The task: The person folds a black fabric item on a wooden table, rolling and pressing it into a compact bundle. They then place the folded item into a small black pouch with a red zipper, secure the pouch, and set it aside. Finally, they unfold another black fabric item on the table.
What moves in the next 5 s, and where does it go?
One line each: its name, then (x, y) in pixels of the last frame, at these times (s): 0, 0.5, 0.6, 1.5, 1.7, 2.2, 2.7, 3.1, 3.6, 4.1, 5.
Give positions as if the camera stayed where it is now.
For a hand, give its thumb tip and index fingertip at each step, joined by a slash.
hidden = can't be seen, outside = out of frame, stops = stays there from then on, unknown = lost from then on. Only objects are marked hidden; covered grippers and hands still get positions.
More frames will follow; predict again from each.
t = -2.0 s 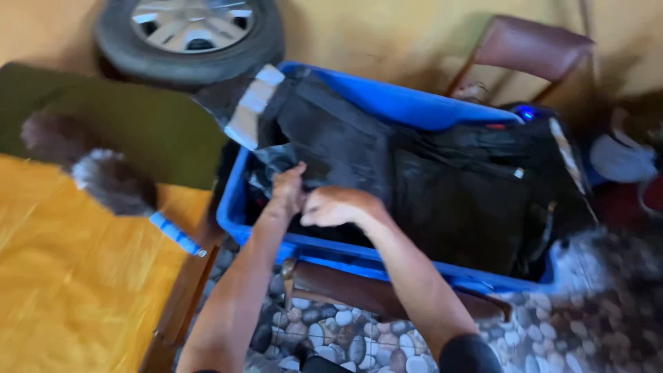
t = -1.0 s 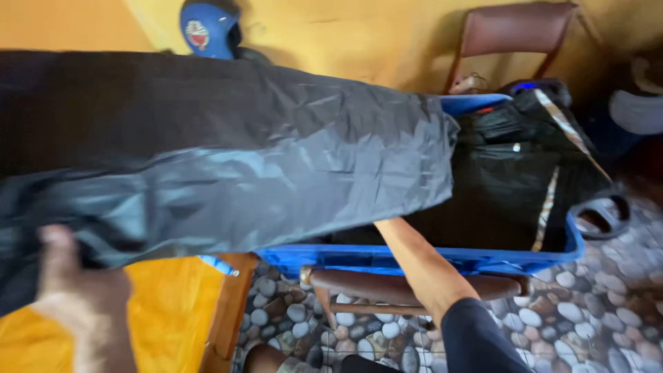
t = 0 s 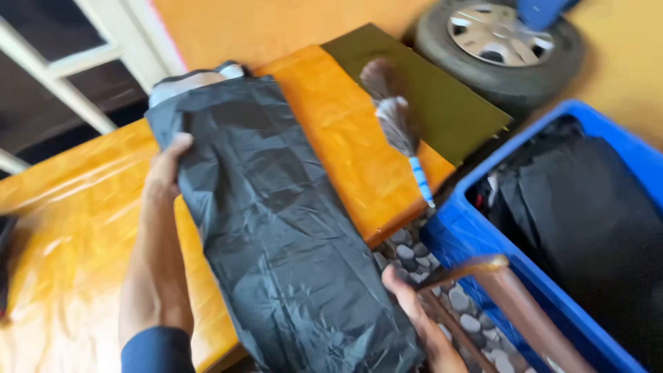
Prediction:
black rain garment with red and silver stripes: (275, 228) (273, 204) (247, 216) (173, 245) (173, 245) (173, 245) (173, 245) (173, 245) (173, 245) (187, 247) (169, 255)
feather duster with blue handle: (396, 122) (396, 122) (396, 122) (407, 101) (168, 160) (312, 137) (237, 220) (412, 111) (368, 142) stops
left hand: (182, 139)/(190, 137) (282, 118)/(242, 79) (293, 162)/(269, 125) (152, 322)/(137, 284) (141, 285)/(98, 265) (158, 285)/(114, 266) (156, 285)/(110, 264) (158, 285)/(114, 264) (173, 311)/(136, 276) (63, 353)/(4, 370) outside
right hand: (386, 271)/(364, 267) (253, 329)/(252, 312) (209, 344)/(206, 343) (404, 150)/(408, 139) (266, 229)/(252, 209) (368, 183)/(354, 163) (333, 224)/(305, 212) (429, 166)/(431, 139) (373, 181)/(372, 158) (324, 212)/(309, 213) (312, 148)/(294, 151)

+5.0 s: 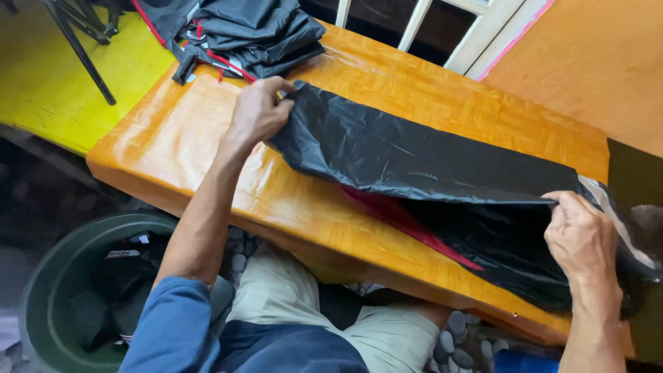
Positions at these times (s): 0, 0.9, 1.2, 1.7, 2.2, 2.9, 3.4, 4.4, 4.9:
black rain garment with red and silver stripes: (440, 176) (441, 178) (443, 175) (465, 156) (421, 168) (450, 182) (448, 189) (416, 187) (439, 182)
left hand: (287, 103)/(295, 89) (271, 163)/(263, 145) (309, 166)/(270, 131) (319, 182)/(317, 166) (271, 218)/(276, 192) (308, 184)/(300, 151) (308, 182)/(285, 136) (294, 127)/(282, 106) (300, 163)/(292, 160)
right hand: (566, 211)/(546, 197) (437, 218)/(423, 204) (486, 165)/(471, 160) (540, 74)/(525, 81) (434, 98)/(430, 96) (351, 232)/(360, 187) (372, 212)/(373, 171) (397, 185)/(390, 164) (360, 215)/(366, 174)

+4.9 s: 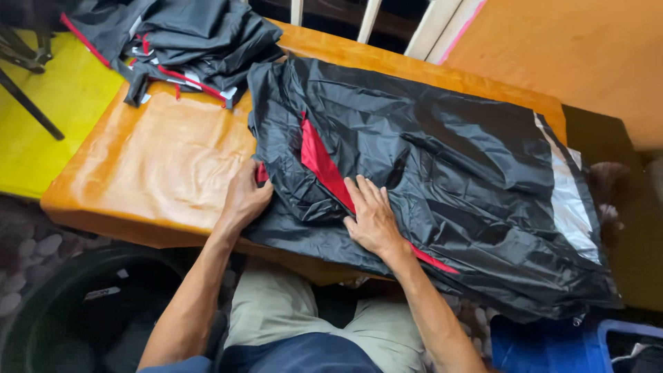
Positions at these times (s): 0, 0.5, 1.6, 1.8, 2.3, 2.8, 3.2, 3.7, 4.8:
black rain garment with red and silver stripes: (420, 181) (414, 174) (413, 164) (409, 168) (418, 165) (417, 198) (411, 197) (392, 195) (407, 184)
left hand: (276, 178)/(267, 175) (285, 180)/(278, 180) (281, 190)/(277, 183) (279, 189)/(278, 180) (256, 149)/(244, 134) (302, 79)/(278, 57) (297, 63)/(291, 47) (266, 63)/(261, 60) (288, 50)/(285, 40)
right hand: (345, 222)/(345, 180) (299, 75)/(314, 69) (289, 49)/(302, 60) (301, 54)/(303, 38) (306, 76)/(310, 59) (310, 83)/(320, 58) (388, 70)/(403, 50) (468, 110)/(493, 101) (436, 108)/(454, 88)

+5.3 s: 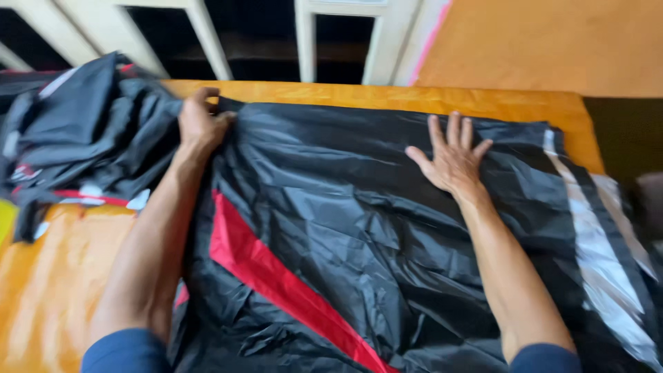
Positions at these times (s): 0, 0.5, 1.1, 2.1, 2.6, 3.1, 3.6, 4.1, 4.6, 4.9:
black rain garment with red and silver stripes: (399, 243) (390, 243) (380, 230) (378, 263) (364, 244) (396, 265) (383, 257) (374, 249) (365, 257) (375, 274)
left hand: (232, 117)/(216, 91) (353, 183)/(331, 124) (342, 183)/(317, 123) (326, 361)/(360, 307) (326, 241)/(328, 246) (344, 310)/(338, 262) (348, 300)/(343, 292) (341, 288)/(336, 281) (344, 307)/(348, 300) (348, 334)/(372, 326)
right hand: (412, 149)/(434, 120) (413, 149)/(435, 117) (524, 153)/(547, 138) outside outside outside (510, 322)/(556, 305) outside outside (475, 263)/(539, 243)

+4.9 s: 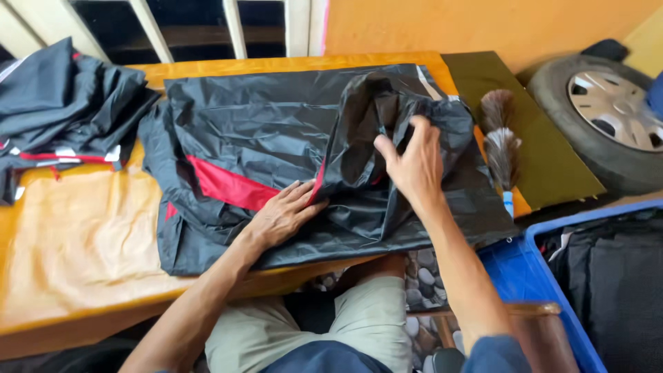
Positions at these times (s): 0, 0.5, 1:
left hand: (310, 210)/(326, 203) (321, 227)/(321, 191) (330, 197)/(332, 195)
right hand: (382, 143)/(415, 121) (481, 215)/(482, 206) (430, 144)/(433, 138)

